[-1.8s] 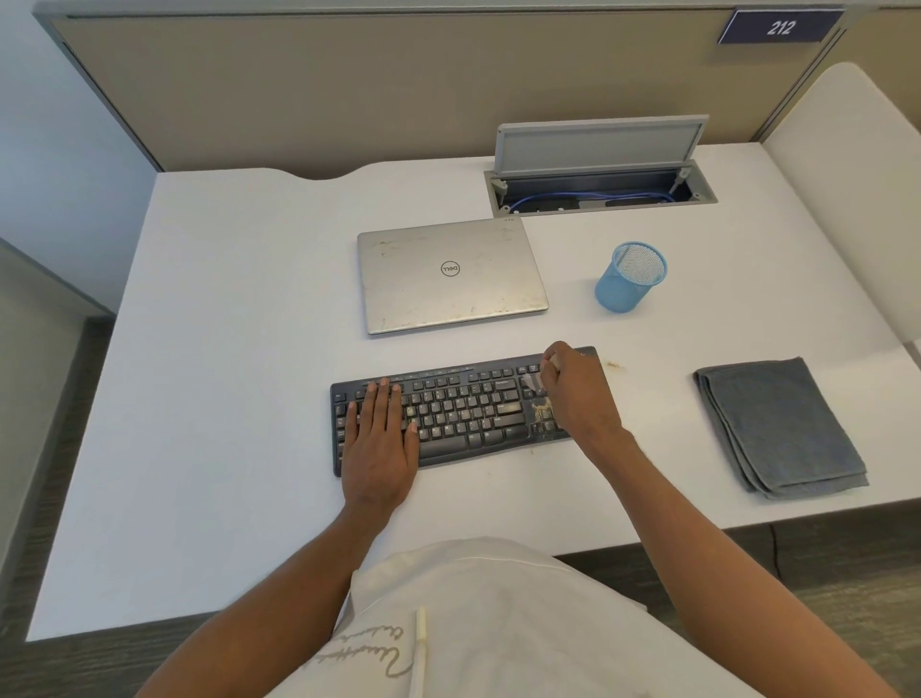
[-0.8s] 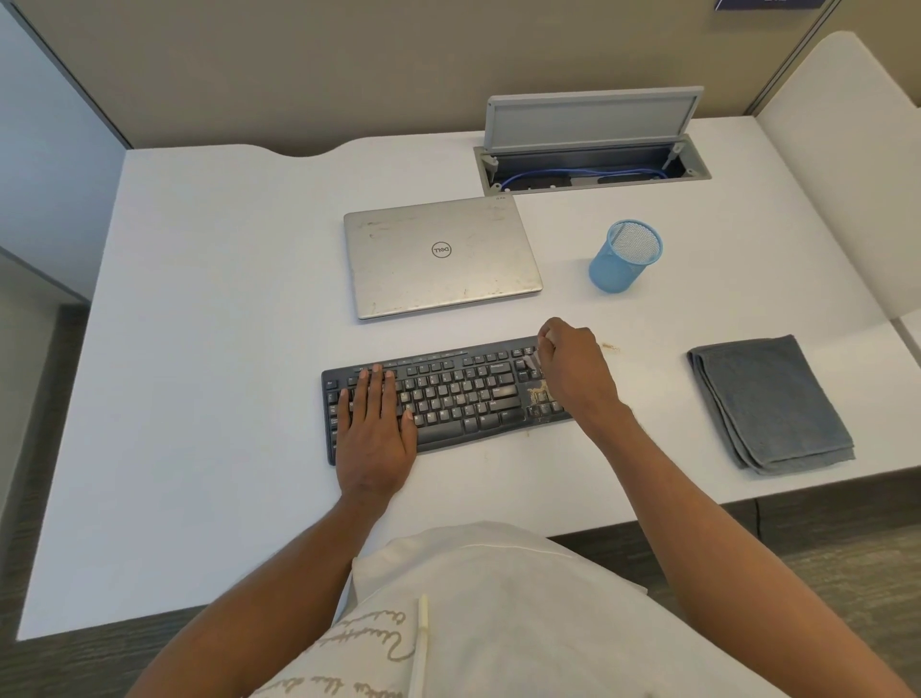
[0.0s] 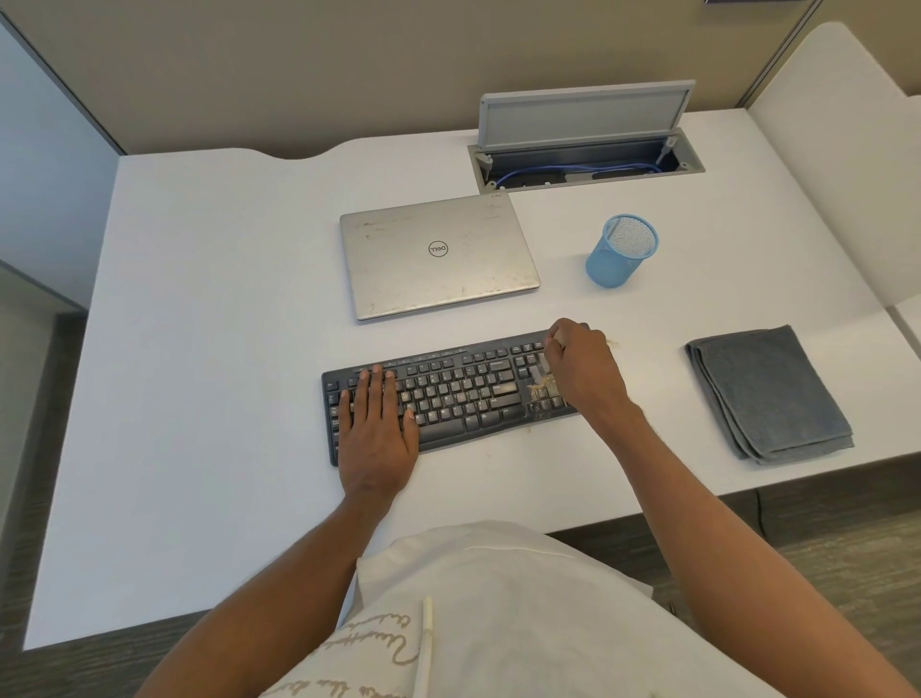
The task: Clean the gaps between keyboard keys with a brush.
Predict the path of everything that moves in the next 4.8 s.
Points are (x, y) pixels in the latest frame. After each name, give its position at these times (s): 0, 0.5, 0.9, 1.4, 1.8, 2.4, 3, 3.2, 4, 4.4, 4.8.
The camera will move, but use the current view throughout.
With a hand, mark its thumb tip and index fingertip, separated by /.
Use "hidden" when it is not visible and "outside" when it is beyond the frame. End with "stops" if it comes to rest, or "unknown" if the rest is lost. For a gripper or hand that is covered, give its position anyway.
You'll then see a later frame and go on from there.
small cleaning brush with pale handle: (551, 350) (556, 344) (551, 341) (554, 335) (551, 352) (549, 346) (550, 336) (551, 343) (569, 351) (566, 348) (561, 332)
right hand: (562, 340)/(554, 349) (568, 340)/(557, 349) (567, 337)/(553, 343) (565, 330)/(553, 339) (562, 330)/(558, 340) (561, 330)/(554, 337) (558, 330)/(555, 333) (563, 337)/(556, 342) (580, 327)/(575, 336) (573, 337)/(570, 347) (571, 328)/(564, 335)

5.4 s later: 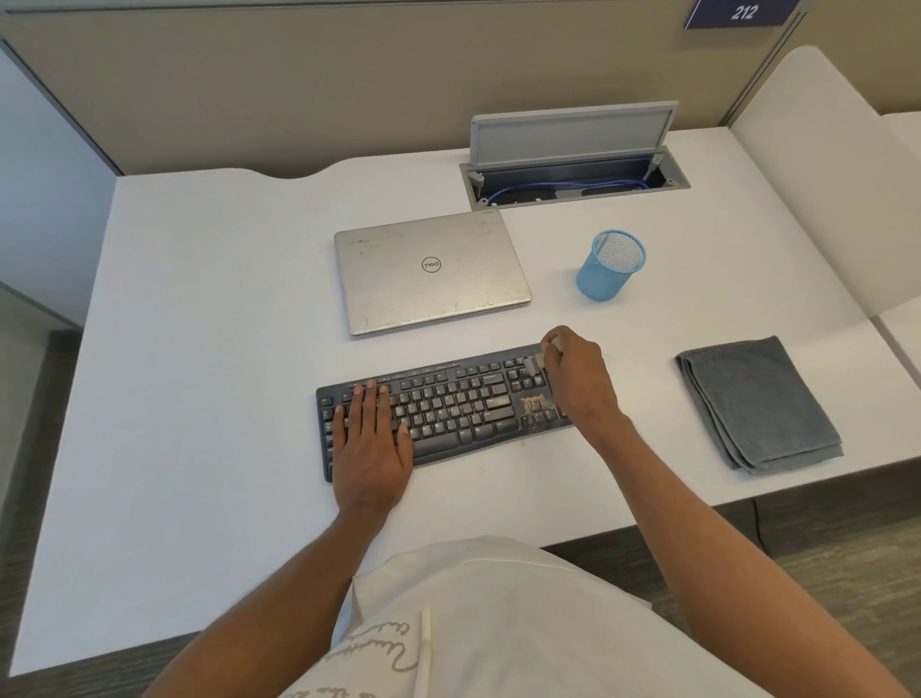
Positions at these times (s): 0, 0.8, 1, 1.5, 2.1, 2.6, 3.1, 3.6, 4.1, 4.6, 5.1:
small cleaning brush with pale handle: (545, 354) (540, 369) (538, 357) (534, 389) (529, 378) (522, 381) (529, 389) (538, 387) (531, 383) (533, 391) (547, 407)
right hand: (556, 347)/(548, 354) (551, 357)/(548, 370) (546, 344)/(539, 353) (543, 363)/(541, 373) (540, 355)/(539, 369) (536, 369)/(533, 374) (539, 372)/(538, 387) (552, 380)/(543, 392) (540, 374)/(530, 383) (544, 373)/(537, 383) (559, 396)/(549, 405)

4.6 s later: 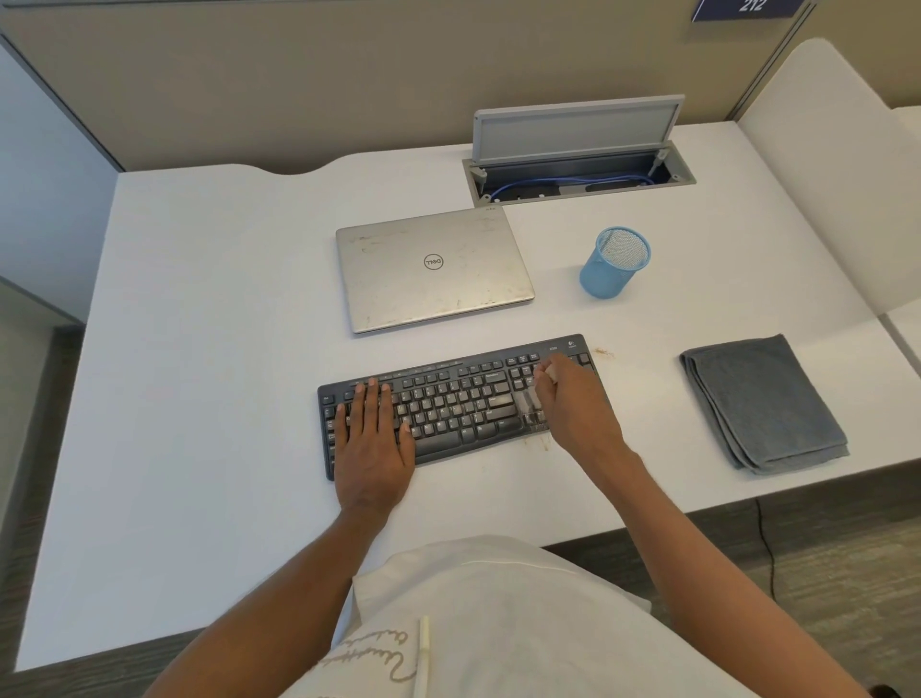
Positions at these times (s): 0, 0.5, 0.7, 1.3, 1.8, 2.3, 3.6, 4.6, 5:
small cleaning brush with pale handle: (535, 390) (549, 406) (538, 392) (535, 392) (542, 390) (563, 389) (548, 376) (556, 400) (558, 389)
right hand: (547, 372)/(539, 383) (562, 395)/(551, 404) (561, 381)/(541, 386) (556, 380)/(535, 390) (566, 380)/(545, 387) (586, 385)/(565, 387) (570, 366)/(552, 372) (565, 377)/(563, 392) (570, 380)/(562, 391)

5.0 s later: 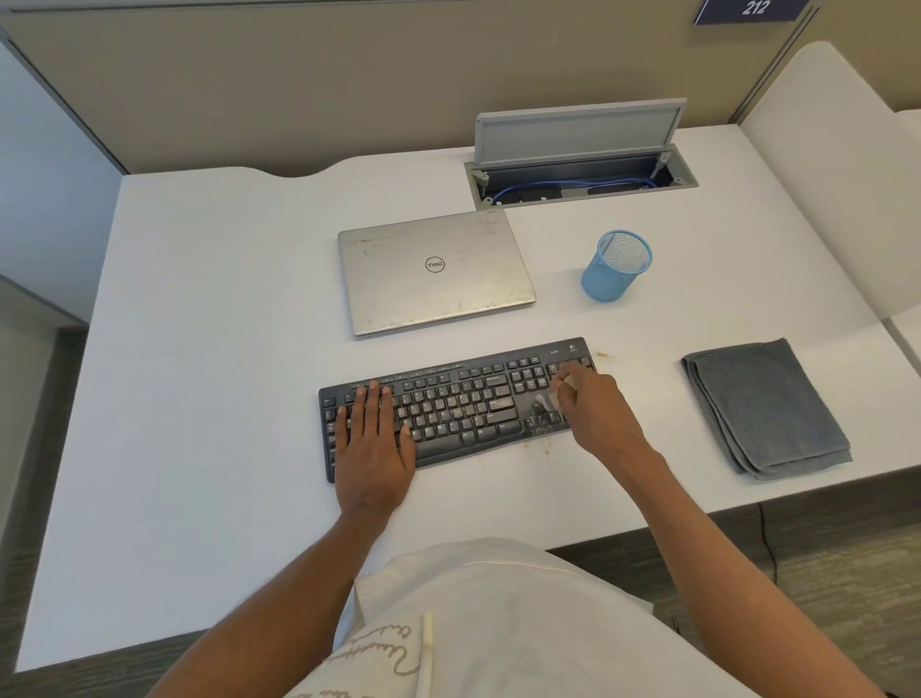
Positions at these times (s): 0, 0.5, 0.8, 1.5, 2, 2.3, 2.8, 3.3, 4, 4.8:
small cleaning brush with pale handle: (558, 393) (566, 387) (574, 404) (573, 397) (576, 411) (562, 399) (565, 402) (564, 404) (558, 403) (564, 413)
right hand: (570, 384)/(562, 394) (580, 376)/(571, 384) (579, 381)/(581, 395) (584, 383)/(576, 395) (587, 399)/(578, 407) (574, 398)/(561, 402) (579, 399)/(566, 403) (579, 395)/(567, 403) stops

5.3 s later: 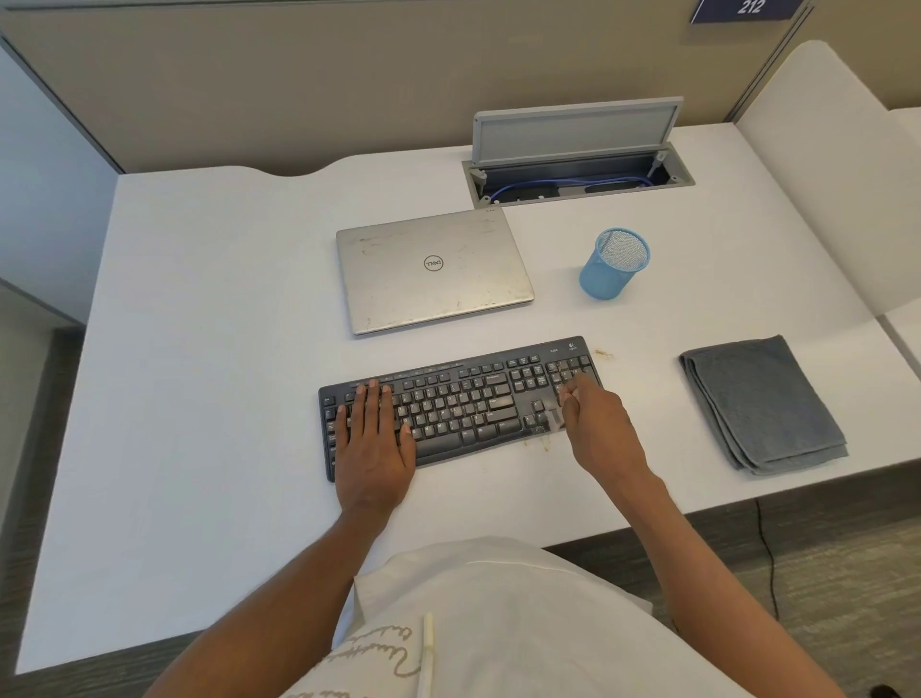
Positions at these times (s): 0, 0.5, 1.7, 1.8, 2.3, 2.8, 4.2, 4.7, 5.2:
small cleaning brush with pale handle: (561, 407) (549, 416) (551, 399) (548, 393) (554, 391) (551, 394) (561, 435) (580, 427) (595, 422)
right hand: (575, 395)/(567, 405) (561, 403)/(555, 412) (573, 396)/(551, 398) (565, 385)/(546, 392) (577, 396)/(552, 398) (567, 385)/(553, 391) (573, 437)/(561, 431) (591, 428)/(577, 424) (607, 422)/(595, 420)

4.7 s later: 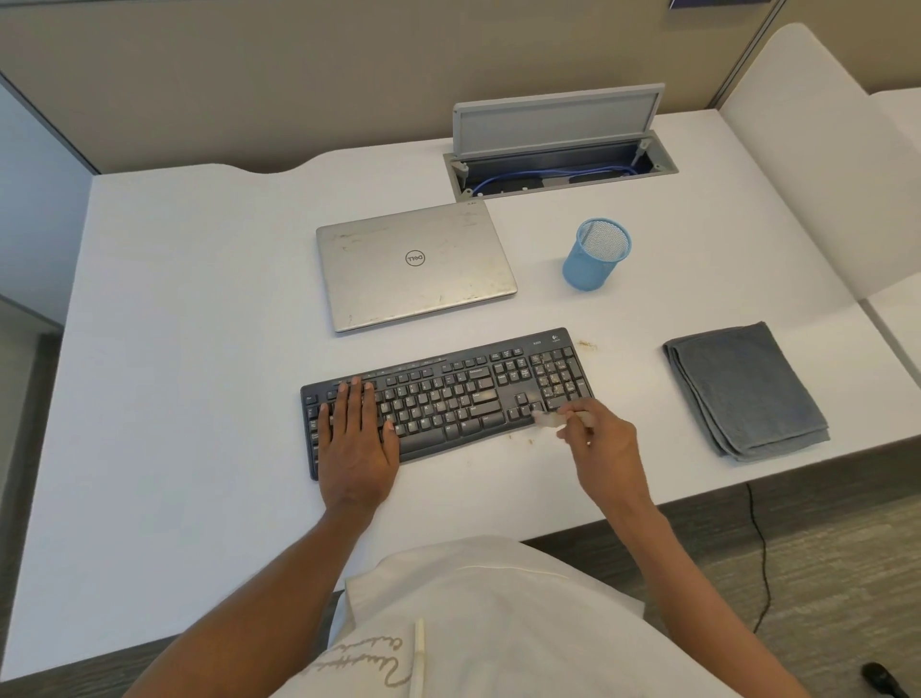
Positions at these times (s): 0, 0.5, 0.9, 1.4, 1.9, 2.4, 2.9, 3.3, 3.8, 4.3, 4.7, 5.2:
small cleaning brush with pale handle: (561, 419) (576, 413) (550, 380) (512, 383) (523, 380) (534, 366) (535, 373) (530, 373) (527, 378) (531, 381) (524, 378) (529, 374)
right hand: (572, 420)/(558, 416) (588, 413)/(576, 412) (559, 368)/(549, 372) (523, 371)/(515, 377) (537, 367)/(527, 375) (550, 357)/(537, 366) (547, 361)/(537, 365) (546, 359)/(532, 366) stops

